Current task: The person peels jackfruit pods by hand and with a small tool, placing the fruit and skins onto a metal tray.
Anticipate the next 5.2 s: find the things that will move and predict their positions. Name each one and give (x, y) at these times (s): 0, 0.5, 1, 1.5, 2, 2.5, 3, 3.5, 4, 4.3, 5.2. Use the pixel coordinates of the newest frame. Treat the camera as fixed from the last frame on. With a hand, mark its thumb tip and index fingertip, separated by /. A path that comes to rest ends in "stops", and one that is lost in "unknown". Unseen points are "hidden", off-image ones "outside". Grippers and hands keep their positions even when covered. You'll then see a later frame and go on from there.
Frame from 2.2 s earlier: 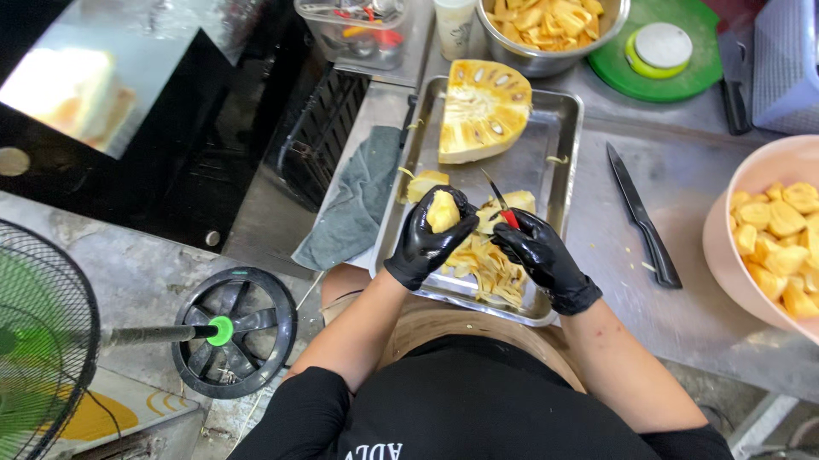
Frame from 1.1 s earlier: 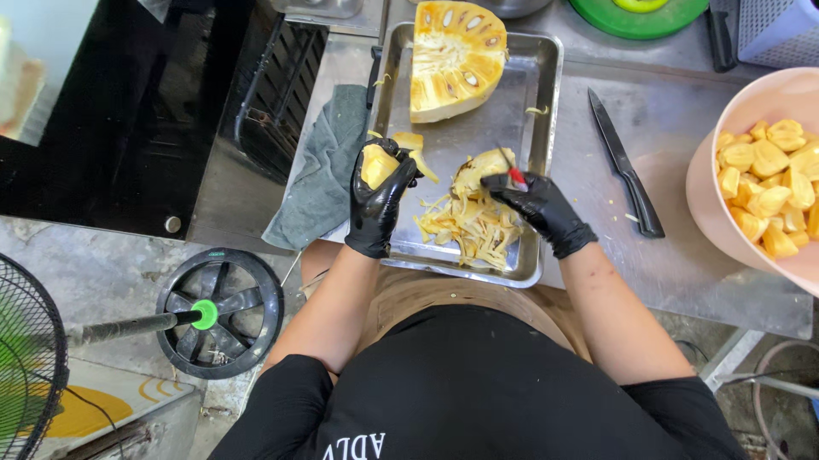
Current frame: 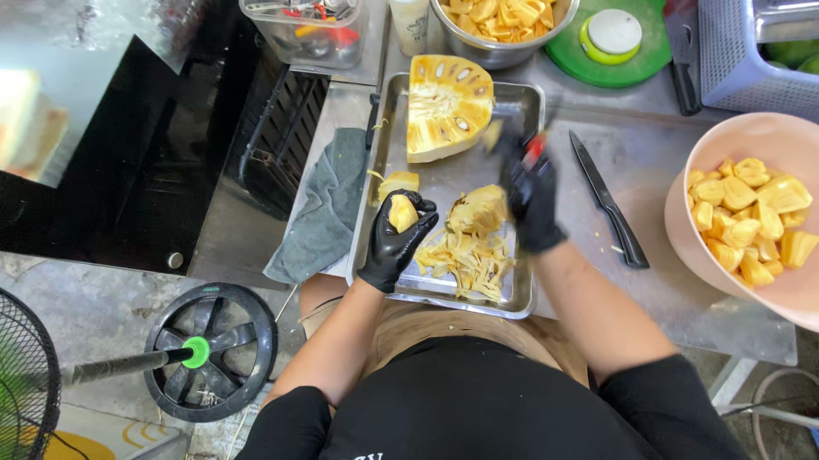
small red-handled knife: (539, 138) (590, 44) (494, 214) (501, 194) (523, 187) (487, 192) (474, 222) (475, 215) (496, 207) (506, 211) (506, 212)
yellow jackfruit pod: (402, 213) (419, 203) (441, 208) (456, 207) (412, 200) (421, 200) (426, 204) (432, 205) (416, 196) (417, 198) (425, 217)
left hand: (435, 221)/(420, 203) (437, 238)/(430, 185) (464, 230)/(444, 188) (447, 220)/(451, 188) (404, 196)/(435, 185) (401, 195)/(423, 175) (432, 219)/(417, 176) (438, 216)/(424, 178) (389, 186)/(413, 162) (393, 186)/(423, 169) (407, 189)/(425, 191)
right hand: (515, 147)/(509, 132) (578, 44)/(550, 48) (472, 232)/(468, 203) (478, 213)/(470, 196) (500, 194)/(488, 182) (467, 203)/(463, 179) (441, 221)/(446, 201) (447, 220)/(450, 209) (473, 222)/(474, 206) (489, 221)/(479, 211) (474, 229)/(468, 216)

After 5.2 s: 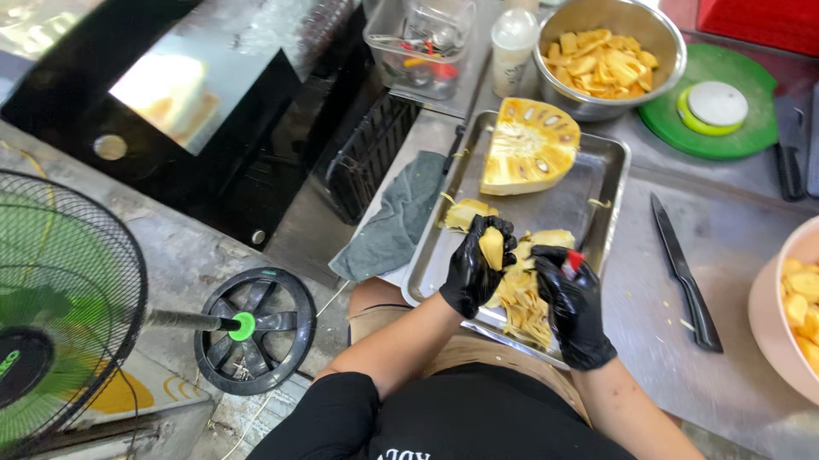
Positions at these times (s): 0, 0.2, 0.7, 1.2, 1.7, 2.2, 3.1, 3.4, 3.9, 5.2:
small red-handled knife: (575, 258) (581, 263) (578, 276) (615, 282) (657, 289) (578, 284) (582, 290) (579, 265) (565, 265) (575, 250)
yellow jackfruit pod: (491, 248) (465, 228) (547, 264) hidden hidden hidden hidden hidden hidden hidden
thin jackfruit pod piece: hidden (493, 213) (493, 213) (493, 213) (511, 212) (547, 236) (544, 233) (547, 248) (519, 256) (523, 229)
left hand: (479, 218)/(496, 224) (446, 204)/(464, 206) (507, 242)/(513, 234) (485, 234)/(496, 220) (500, 212)/(500, 213) (533, 248)/(534, 229) (528, 243)/(530, 226) (531, 249)/(536, 235) (544, 257)/(544, 221) (523, 236)/(512, 228)
right hand: (539, 269)/(535, 255) (549, 266)/(548, 254) (554, 281)/(564, 254) outside (663, 290)/(661, 260) (592, 288)/(571, 266) (561, 291)/(561, 266) (553, 271)/(553, 257) (547, 269)/(557, 256) (541, 249)/(551, 241)

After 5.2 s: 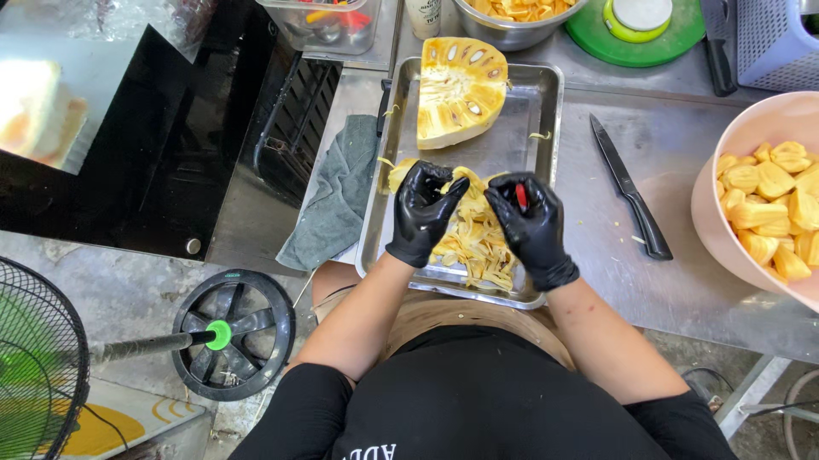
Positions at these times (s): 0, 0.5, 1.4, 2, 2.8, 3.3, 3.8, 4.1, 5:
small red-handled knife: (521, 193) (519, 194) (532, 202) (512, 198) (544, 160) (562, 137) (532, 144) (534, 172) (544, 206)
thin jackfruit pod piece: (463, 183) (463, 185) (480, 196) hidden hidden hidden hidden hidden hidden
jackfruit chunk with pale fibres: (401, 174) (401, 174) (401, 174) (401, 174) (401, 174) (401, 174) (401, 174) (401, 174) (425, 167)
left hand: (468, 189)/(455, 183) (462, 195)/(451, 188) (469, 204)/(470, 187) (473, 210)/(484, 187) (410, 202)/(393, 162) (405, 219)/(390, 183) (387, 183)/(369, 136) (428, 224)/(417, 174) (420, 152)/(431, 153)
right hand: (487, 199)/(496, 189) (482, 202)/(486, 188) (490, 208)/(489, 195) (487, 214)/(482, 203) outside (553, 121)/(542, 121) (523, 155)/(508, 150) (520, 177)/(509, 170) (534, 210)/(519, 204)

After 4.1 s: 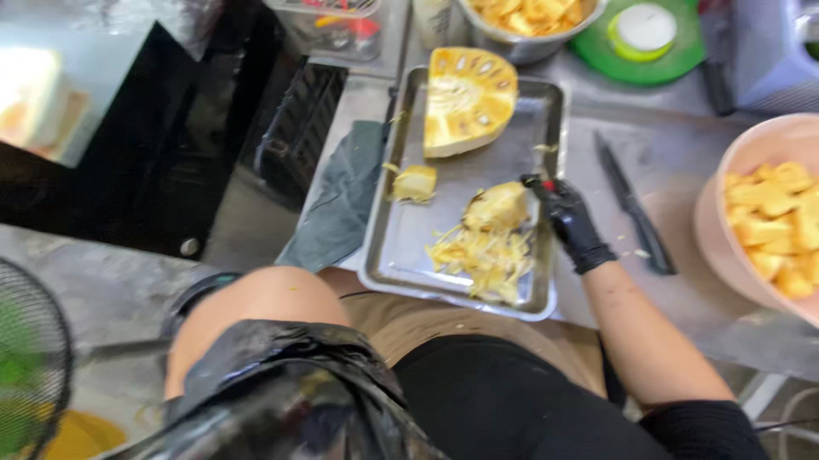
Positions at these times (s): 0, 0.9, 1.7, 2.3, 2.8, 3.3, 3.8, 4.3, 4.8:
small red-handled knife: (546, 183) (557, 218) (529, 220) (512, 252) (505, 268) (551, 209) (576, 208) (545, 230) (535, 232)
jackfruit chunk with pale fibres: (413, 183) (434, 174) (491, 213) (515, 207) (504, 212) (489, 211) (464, 199) (468, 204) (492, 233)
left hand: (445, 233)/(435, 181) (429, 159)/(440, 160) (487, 221)/(485, 189) (433, 180)/(458, 174) (508, 236)/(503, 190) (495, 228)/(497, 210) (462, 200)/(478, 185) (479, 232)/(468, 181) (500, 259)/(516, 243)
right hand: (532, 188)/(520, 181) (546, 221)/(531, 215) (491, 234)/(500, 192) (540, 193)/(516, 195) (496, 244)/(480, 221) (513, 221)/(509, 197) (543, 208)/(532, 198) (522, 229)/(513, 215) (504, 254)/(490, 219)

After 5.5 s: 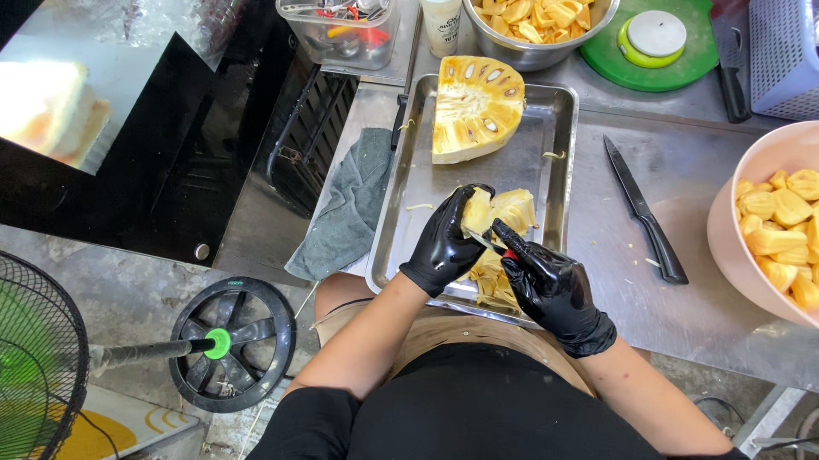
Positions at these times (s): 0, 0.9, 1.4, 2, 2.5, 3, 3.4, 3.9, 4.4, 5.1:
small red-handled knife: (496, 248) (501, 239) (507, 225) (525, 240) (505, 253) (487, 232) (539, 232) (501, 253) (503, 244) (524, 211)
jackfruit chunk with pale fibres: (476, 213) (475, 218) (474, 221) (457, 219) (473, 234) (475, 240) (451, 217) (473, 221) (471, 226) (463, 228)
left hand: (493, 235)/(486, 192) (482, 235)/(482, 196) (481, 237)/(476, 199) (486, 234)/(484, 191) (484, 248)/(488, 210) (487, 247)/(491, 223) (486, 235)/(479, 192) (481, 240)/(471, 196) (475, 237)/(479, 237) (492, 238)/(474, 206)
right hand: (504, 263)/(499, 226) (502, 252)/(497, 211) (506, 238)/(499, 203) (545, 240)/(536, 245) (511, 268)/(512, 226) (501, 248)/(500, 224) (549, 231)/(535, 213) (510, 269)/(509, 225) (504, 255)/(502, 230) (534, 227)/(523, 203)

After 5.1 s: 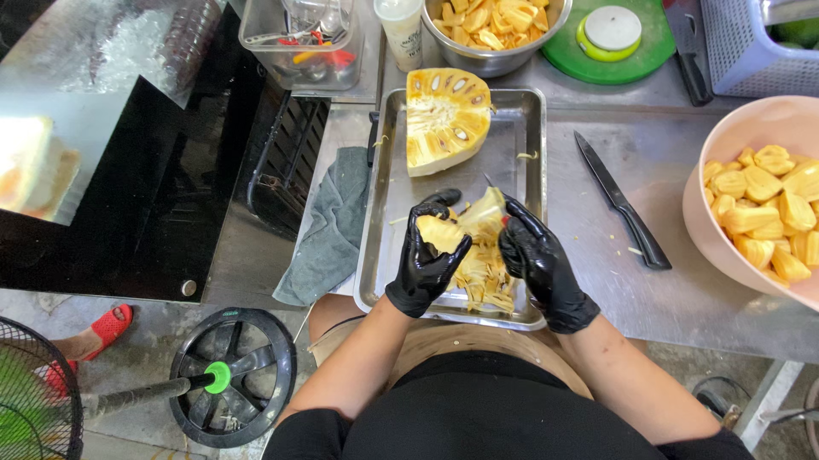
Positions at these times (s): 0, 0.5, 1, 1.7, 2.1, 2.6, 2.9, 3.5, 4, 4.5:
small red-handled knife: (502, 211) (498, 232) (467, 235) (519, 213) (509, 233) (505, 230) (521, 232) (521, 234) (511, 245) (529, 239)
jackfruit chunk with pale fibres: (440, 234) (443, 230) (450, 237) (412, 220) (438, 220) (458, 232) (460, 230) (461, 234) (461, 237) (440, 218)
left hand: (471, 241)/(448, 211) (463, 242)/(443, 192) (464, 243)/(457, 212) (438, 223)/(440, 200) (452, 253)/(447, 197) (466, 251)/(468, 239) (464, 260)/(470, 211) (465, 264)/(468, 212) (472, 258)/(474, 232) (450, 250)/(448, 190)
right hand: (512, 225)/(500, 203) (503, 255)/(498, 242) (479, 251)/(477, 231) (530, 224)/(521, 202) (502, 243)/(490, 220) (480, 248)/(480, 230) (502, 246)/(499, 234) (490, 244)/(491, 212) (478, 250)/(488, 237) (503, 248)/(498, 231)

